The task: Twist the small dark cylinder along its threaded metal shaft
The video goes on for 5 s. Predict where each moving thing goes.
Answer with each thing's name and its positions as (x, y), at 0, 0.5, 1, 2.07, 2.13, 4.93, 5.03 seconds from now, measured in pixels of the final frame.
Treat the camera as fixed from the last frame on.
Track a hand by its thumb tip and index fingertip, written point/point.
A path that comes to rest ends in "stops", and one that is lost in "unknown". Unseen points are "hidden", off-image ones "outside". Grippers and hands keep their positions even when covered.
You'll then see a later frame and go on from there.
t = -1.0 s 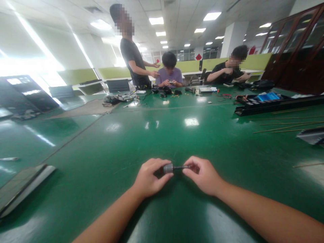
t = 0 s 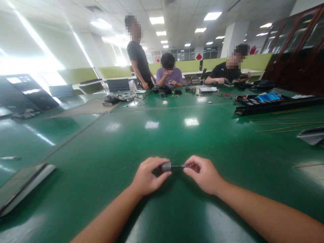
threaded metal shaft with gray cylindrical body: (169, 167) (169, 165) (158, 157) (51, 214) (51, 214) (95, 169) (117, 157)
small dark cylinder: (187, 166) (187, 165) (186, 165) (178, 179) (177, 181) hidden hidden
left hand: (169, 173)/(170, 163) (168, 171)/(170, 162) (161, 161)/(160, 154) (121, 181)/(113, 167) (147, 183)/(143, 165) (114, 167)/(107, 156) (128, 162)/(122, 153)
right hand: (185, 170)/(185, 168) (185, 169)/(185, 168) (185, 169)/(185, 168) (178, 182)/(176, 183) (178, 184)/(175, 184) (181, 173)/(177, 184) (181, 174)/(178, 182)

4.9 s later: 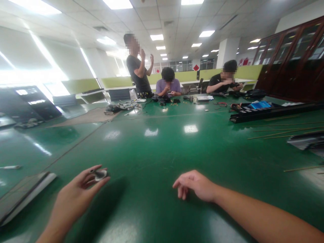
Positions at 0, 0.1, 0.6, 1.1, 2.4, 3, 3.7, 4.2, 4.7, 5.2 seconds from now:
threaded metal shaft with gray cylindrical body: (100, 175) (120, 163) (174, 172) (174, 175) (175, 177) stops
left hand: (116, 174)/(109, 164) (129, 168)/(124, 160) (177, 179)/(178, 167) (176, 182)/(176, 174) (178, 184)/(178, 176) (178, 185)/(177, 176) (177, 185)/(177, 176) stops
right hand: (178, 179)/(174, 190) (178, 179)/(175, 188) (184, 181)/(182, 165) (184, 184)/(180, 171) (182, 182)/(179, 180) stops

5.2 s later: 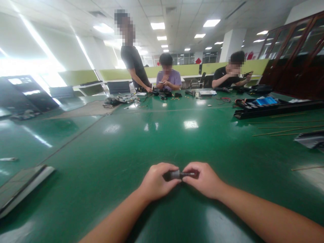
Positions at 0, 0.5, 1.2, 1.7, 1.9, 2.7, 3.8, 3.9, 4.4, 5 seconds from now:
threaded metal shaft with gray cylindrical body: (177, 174) (176, 173) (176, 173) (175, 173) (176, 173) (175, 171) (174, 170) stops
small dark cylinder: (186, 174) (186, 173) (186, 172) (187, 172) (187, 172) (188, 170) (188, 170) stops
left hand: (178, 180)/(178, 171) (178, 179)/(178, 170) (177, 179)/(177, 169) (177, 178)/(177, 169) (178, 178)/(177, 169) (176, 177)/(176, 168) (175, 176)/(175, 167) stops
right hand: (185, 179)/(183, 177) (185, 178)/(184, 177) (185, 176)/(184, 177) (185, 176)/(185, 177) (184, 176)/(185, 176) (185, 175)/(185, 174) (186, 173)/(186, 172) stops

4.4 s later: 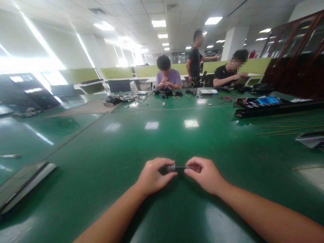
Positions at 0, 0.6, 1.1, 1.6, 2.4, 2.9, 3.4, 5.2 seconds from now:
threaded metal shaft with gray cylindrical body: (173, 167) (173, 166) (172, 166) (172, 165) (123, 162) (101, 177) (61, 205) hidden
small dark cylinder: (189, 167) (190, 166) (190, 166) (192, 164) (188, 163) (186, 175) (183, 191) hidden
left hand: (175, 174)/(174, 164) (174, 173)/(173, 164) (173, 172)/(173, 163) (173, 171)/(172, 162) (132, 165)/(127, 161) unknown
right hand: (186, 171)/(186, 170) (186, 169)/(187, 169) (187, 169)/(187, 168) (188, 168)/(189, 166) (186, 167)/(188, 167) (185, 170)/(186, 169) (183, 199)/(180, 194) (182, 199)/(175, 187)

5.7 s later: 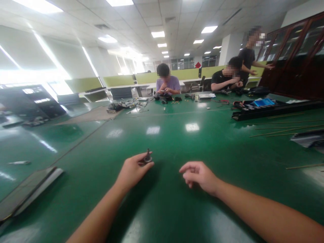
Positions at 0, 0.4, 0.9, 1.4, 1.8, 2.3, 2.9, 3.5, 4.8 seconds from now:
threaded metal shaft with gray cylindrical body: (148, 159) (171, 166) (174, 174) stops
left hand: (153, 163)/(151, 153) (172, 173)/(173, 165) (174, 179)/(177, 173) (177, 180)/(178, 172) (177, 181)/(178, 173) (178, 181)/(178, 172) stops
right hand: (182, 177)/(180, 173) (183, 176)/(184, 163) (185, 183)/(180, 169) (185, 182)/(180, 173) (184, 182)/(180, 177) (183, 180)/(180, 178) (182, 179)/(180, 177) (182, 179)/(181, 178) (183, 177)/(183, 177)

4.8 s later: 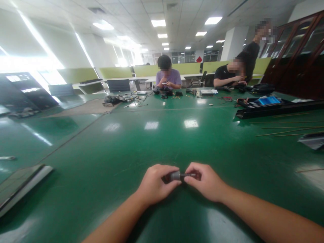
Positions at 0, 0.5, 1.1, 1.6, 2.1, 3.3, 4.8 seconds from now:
threaded metal shaft with gray cylindrical body: (177, 175) (176, 175) (175, 174) (175, 172) (173, 172) (172, 170) (168, 164)
left hand: (179, 182)/(180, 172) (178, 181)/(179, 171) (177, 180)/(178, 170) (176, 179)/(177, 169) (175, 178)/(176, 167) (173, 176)/(174, 167) (170, 170)/(168, 161)
right hand: (187, 180)/(187, 179) (187, 178)/(187, 178) (187, 176)/(188, 176) (187, 175)/(189, 175) (187, 175)/(189, 174) stops

